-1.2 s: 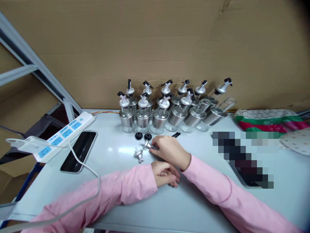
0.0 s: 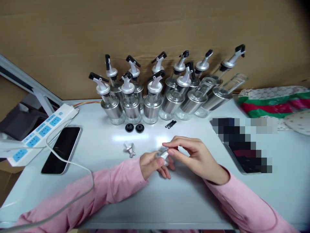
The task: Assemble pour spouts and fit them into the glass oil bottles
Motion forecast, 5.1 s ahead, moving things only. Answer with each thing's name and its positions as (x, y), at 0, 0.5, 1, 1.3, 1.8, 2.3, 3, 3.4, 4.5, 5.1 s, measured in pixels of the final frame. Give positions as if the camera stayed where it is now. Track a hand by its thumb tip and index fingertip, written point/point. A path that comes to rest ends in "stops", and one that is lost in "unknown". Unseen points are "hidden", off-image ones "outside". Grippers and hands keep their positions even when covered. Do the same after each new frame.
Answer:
silver pour spout body: (164, 155) (167, 156) (166, 155) (163, 152) (161, 150) (162, 152) (162, 154) stops
small black spout tip: hidden (197, 151) (197, 148) (178, 136) (172, 140) (169, 143) (169, 146) (169, 147) (172, 150) (172, 149)
left hand: (163, 156)/(170, 161) (167, 156)/(168, 159) (166, 155)/(167, 157) (161, 150)/(165, 155) (155, 147)/(161, 154) (156, 150)/(165, 155) (155, 153)/(167, 157) (156, 153)/(171, 160) (163, 162)/(166, 158) (160, 157)/(162, 154)
right hand: (168, 150)/(162, 150) (194, 144)/(192, 145) (199, 148)/(196, 150) (180, 138)/(177, 137) (172, 144)/(170, 142) (169, 146)/(168, 143) (170, 146)/(164, 142) (171, 147)/(158, 147) (174, 149)/(163, 150) (173, 148)/(164, 149)

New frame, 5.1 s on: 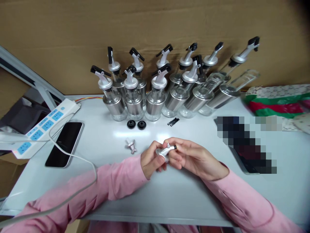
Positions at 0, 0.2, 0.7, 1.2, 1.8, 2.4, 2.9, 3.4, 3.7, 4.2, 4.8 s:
silver pour spout body: (164, 153) (167, 154) (167, 152) (173, 137) (173, 141) (171, 143) (170, 150) (166, 144) (167, 146) (164, 145) (161, 144)
small black spout tip: (175, 147) (181, 149) (180, 147) (186, 137) hidden hidden hidden (174, 142) (171, 140) (167, 136) (165, 137)
black ribbed rubber stopper: (141, 125) (141, 125) (143, 126) (153, 134) (161, 146) (164, 146) (167, 158) (166, 157) (165, 157) (164, 156) (161, 154)
left hand: (162, 154)/(164, 151) (158, 144)/(155, 138) (143, 136)/(154, 125) (148, 139)/(158, 130) (154, 151)/(158, 146) (160, 151)/(157, 145) (169, 173)/(170, 147) (170, 171)/(176, 150) (171, 169)/(173, 150) (169, 166)/(170, 147) (166, 164)/(165, 145)
right hand: (176, 145)/(166, 147) (181, 146)/(169, 147) (181, 145)/(169, 144) (185, 134)/(179, 133) (178, 135)/(179, 138) (177, 139)/(177, 141) (172, 144)/(170, 147) (169, 143)/(166, 139) (168, 141)/(164, 139) (169, 145)/(165, 141) (165, 162)/(165, 147)

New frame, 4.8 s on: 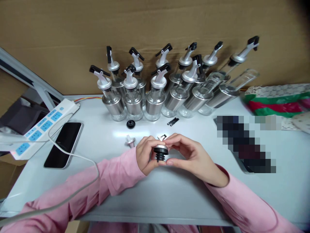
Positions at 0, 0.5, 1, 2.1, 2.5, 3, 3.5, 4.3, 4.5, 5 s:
left hand: (166, 165)/(165, 145) (168, 169)/(166, 149) (167, 167)/(166, 149) (165, 160)/(162, 143) (157, 150)/(161, 142) (159, 153)/(164, 142) (160, 156)/(165, 143) (161, 157)/(165, 146) (160, 159)/(165, 149) (158, 162)/(165, 154)
right hand: (165, 163)/(165, 147) (164, 163)/(169, 154) (164, 166)/(169, 155) (165, 159)/(164, 147) (165, 156)/(162, 146) (166, 156)/(160, 146) (165, 157)/(160, 147) (167, 158)/(160, 150) (167, 159)/(160, 151) (167, 163)/(163, 155)

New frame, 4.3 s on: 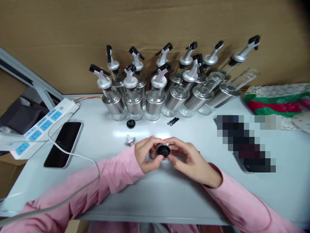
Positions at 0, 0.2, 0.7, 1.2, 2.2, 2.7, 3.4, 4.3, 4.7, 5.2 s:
silver pour spout body: (164, 146) (163, 147) (162, 148) (161, 148) (164, 148) (163, 151) (162, 141) (162, 140) (159, 139) (159, 139)
black ribbed rubber stopper: (163, 151) (163, 152) (163, 155) (162, 157) (164, 152) (163, 155) (163, 149) (162, 148) (159, 146) (159, 146)
left hand: (161, 157)/(165, 146) (161, 159)/(166, 148) (158, 162)/(165, 153) (159, 162)/(165, 155) (161, 157)/(166, 147) (161, 161)/(165, 153) (159, 153)/(163, 142) (165, 153)/(167, 141) (163, 150)/(164, 139) (162, 149)/(164, 139)
right hand: (167, 157)/(160, 149) (167, 158)/(161, 151) (168, 162)/(163, 155) (166, 163)/(162, 157) (167, 159)/(161, 150) (167, 163)/(164, 156) (163, 153)/(165, 146) (165, 149)/(166, 146) (163, 145)/(166, 135) (163, 146)/(166, 131)

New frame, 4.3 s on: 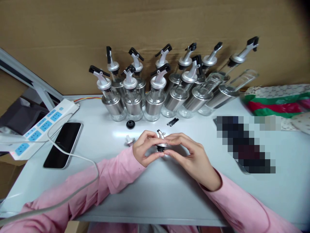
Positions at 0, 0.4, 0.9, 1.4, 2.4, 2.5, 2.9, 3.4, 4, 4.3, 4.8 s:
silver pour spout body: (161, 141) (159, 139) (159, 140) (156, 139) (154, 140) (152, 142) (152, 144) (160, 150) (160, 152) stops
small black spout tip: (158, 131) (155, 129) (156, 129) (158, 129) (157, 130) (156, 132) (159, 138) hidden hidden hidden hidden
black ribbed rubber stopper: (161, 149) (159, 146) (159, 147) (153, 144) (150, 145) (147, 145) hidden hidden hidden hidden hidden
black spout lever: (173, 122) (173, 122) (173, 124) (172, 132) (169, 147) (169, 141) (168, 144) (163, 146) (163, 147) (162, 146) (164, 144)
left hand: (165, 154)/(167, 141) (163, 151)/(164, 140) (162, 149)/(164, 140) (153, 148)/(160, 139) (150, 149)/(157, 142) (149, 149)/(154, 141) (154, 146)/(157, 141) (161, 150)/(164, 140) (161, 150)/(161, 143) (162, 151)/(158, 144) (161, 147)/(157, 142)
right hand: (164, 150)/(165, 146) (163, 146)/(166, 135) (162, 146)/(165, 132) (173, 142)/(165, 143) (176, 148)/(166, 143) (176, 146)/(168, 144) (168, 146)/(167, 148) (167, 149)/(167, 149) (166, 149)/(168, 151) (165, 152)/(169, 154) (170, 150)/(173, 157)

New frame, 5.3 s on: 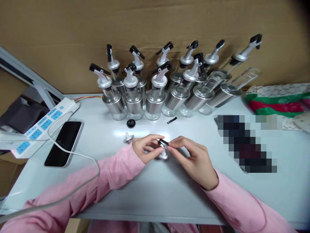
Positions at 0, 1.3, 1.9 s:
silver pour spout body: (163, 152) (166, 147) (172, 146)
black ribbed rubber stopper: hidden (171, 151) (179, 150)
left hand: (163, 150)/(163, 137) (163, 142)/(155, 143) (158, 139)/(161, 143)
right hand: (169, 148)/(171, 152) (168, 152)/(161, 137) (176, 152)/(165, 137)

